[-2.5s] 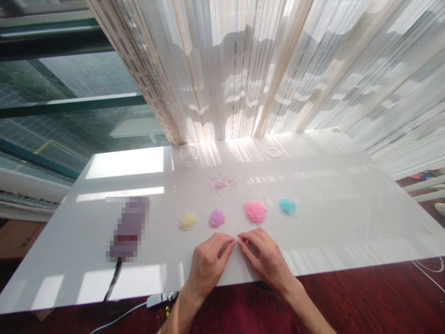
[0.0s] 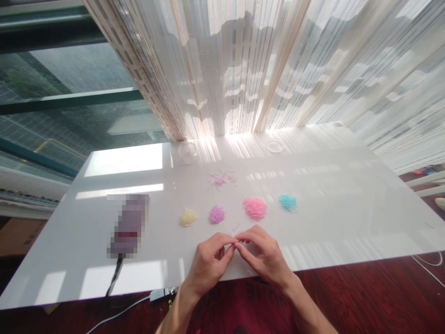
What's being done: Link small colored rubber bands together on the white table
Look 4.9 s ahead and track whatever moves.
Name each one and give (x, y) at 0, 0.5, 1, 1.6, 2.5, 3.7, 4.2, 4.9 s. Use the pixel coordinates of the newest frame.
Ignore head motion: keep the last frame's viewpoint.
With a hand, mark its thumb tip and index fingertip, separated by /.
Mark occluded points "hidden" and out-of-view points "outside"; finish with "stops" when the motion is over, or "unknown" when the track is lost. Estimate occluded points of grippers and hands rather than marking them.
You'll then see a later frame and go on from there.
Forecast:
turquoise rubber band: hidden hidden hidden hidden hidden (291, 203) (286, 214) (238, 231)
left hand: (233, 246)/(238, 245) (231, 243)/(233, 241) (233, 245)/(236, 242) (233, 243)/(235, 245) (230, 241)/(233, 243) (230, 241)/(234, 244) (227, 238)/(232, 237) (227, 237)/(232, 237)
right hand: (240, 243)/(236, 240) (242, 242)/(237, 242) (242, 243)/(238, 242) (242, 241)/(243, 245) (299, 207)/(299, 209) (302, 212)/(291, 203) (290, 220)/(283, 214) (243, 234)/(238, 230)

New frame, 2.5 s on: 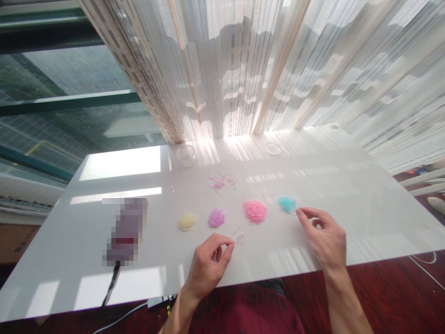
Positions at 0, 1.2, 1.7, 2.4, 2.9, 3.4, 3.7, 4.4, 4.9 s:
turquoise rubber band: hidden (291, 206) (286, 217) (238, 234) (239, 233) (237, 235) (237, 237) (235, 246) (236, 248)
left hand: (230, 245)/(234, 247) (230, 246)/(234, 248) (227, 242)/(232, 241) (227, 241)/(233, 241) (227, 239)/(231, 237) (227, 240)/(233, 236) (225, 241)/(231, 244) (229, 249)/(231, 246) (232, 251)/(237, 251)
right hand: (299, 209)/(299, 211) (302, 214)/(290, 205) (290, 223)/(283, 217) (244, 238)/(238, 233) (247, 238)/(240, 234) (246, 240)/(238, 236) (246, 242)/(239, 237) (242, 247)/(236, 249) (241, 249)/(237, 250)

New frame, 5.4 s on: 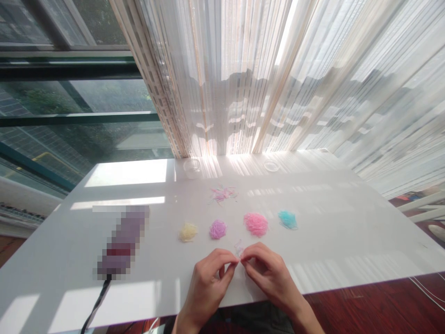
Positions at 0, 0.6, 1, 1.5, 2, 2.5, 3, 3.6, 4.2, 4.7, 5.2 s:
pink rubber band: hidden hidden hidden (268, 219) (243, 244) (242, 248) (242, 252) stops
left hand: (233, 263)/(239, 265) (233, 262)/(237, 258) (233, 260)/(237, 258) (233, 260)/(237, 258) (235, 254)/(236, 244) (234, 254)/(237, 249) (237, 262)/(239, 258) (234, 260)/(239, 259) (235, 261)/(239, 259) (236, 260)/(237, 262) (235, 260)/(237, 256)
right hand: (247, 260)/(241, 262) (273, 223)/(273, 224) (271, 224)/(269, 224) (276, 227)/(268, 220) (248, 252)/(242, 246) (249, 250)/(245, 252) (249, 256)/(244, 255) (250, 256)/(244, 255) (249, 257)/(245, 257) (249, 257)/(246, 258) (253, 254)/(250, 254)

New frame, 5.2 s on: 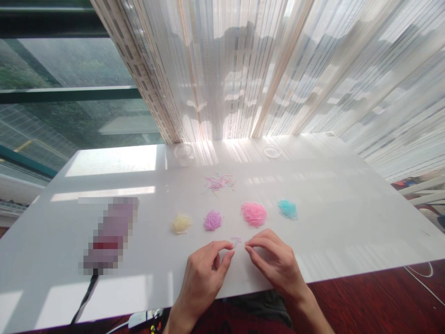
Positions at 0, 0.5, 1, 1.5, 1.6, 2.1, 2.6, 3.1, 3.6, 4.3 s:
pink rubber band: hidden hidden (269, 214) (237, 241) (236, 242) (237, 246) (238, 247) (237, 249) (237, 250) hidden
left hand: (231, 252)/(233, 248) (228, 251)/(233, 247) (226, 248)/(231, 245) (229, 245)/(234, 243) (229, 245)/(233, 245) (231, 251)/(235, 246) (230, 252)/(234, 250) (229, 251)/(232, 256) stops
right hand: (250, 246)/(246, 247) (268, 214)/(267, 217) (273, 218)/(268, 217) (242, 242)/(238, 242) (242, 242)/(239, 245) (244, 247)/(238, 247) (246, 249)/(240, 249) (245, 249)/(241, 251) (245, 250)/(243, 254) (268, 215)/(267, 216)

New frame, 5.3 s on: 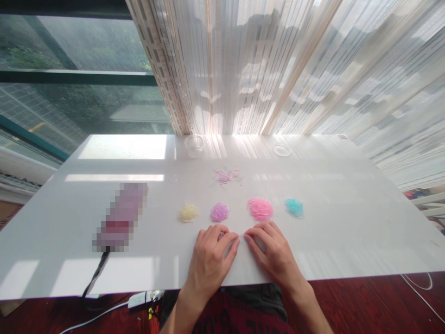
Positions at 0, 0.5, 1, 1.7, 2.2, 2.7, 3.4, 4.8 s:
pink rubber band: (243, 236) (243, 239) (242, 241) (243, 244) stops
left hand: (234, 240)/(238, 239) (237, 242)/(239, 235) (236, 243)/(239, 243) (237, 245)/(239, 245) (237, 246)/(240, 248) (237, 245)/(239, 244) (238, 247)/(240, 241) (237, 247)/(239, 247)
right hand: (249, 235)/(245, 237) (249, 241)/(245, 241) (248, 245)/(243, 236) (248, 245)/(245, 245) (249, 246)/(248, 249) (248, 247)/(247, 249) (248, 247)/(243, 251) (250, 246)/(248, 248)

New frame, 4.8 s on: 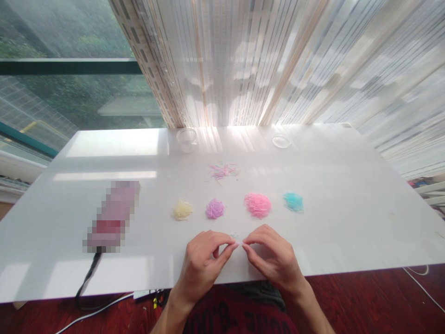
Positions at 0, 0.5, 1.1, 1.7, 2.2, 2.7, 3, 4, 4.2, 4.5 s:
purple rubber band: hidden (211, 212) (216, 220) (231, 235) (233, 236) (234, 238) stops
left hand: (233, 244)/(234, 244) (208, 216)/(210, 213) (214, 228)/(215, 219) (226, 237)/(230, 239) (226, 237)/(229, 240) (229, 244)/(233, 238) (226, 244)/(231, 243) stops
right hand: (247, 244)/(244, 246) (247, 244)/(244, 243) (245, 240)/(241, 236) (241, 237)/(238, 236) (243, 235)/(241, 238) (239, 240)/(237, 242) (240, 239)/(237, 242) (240, 243)/(234, 243) stops

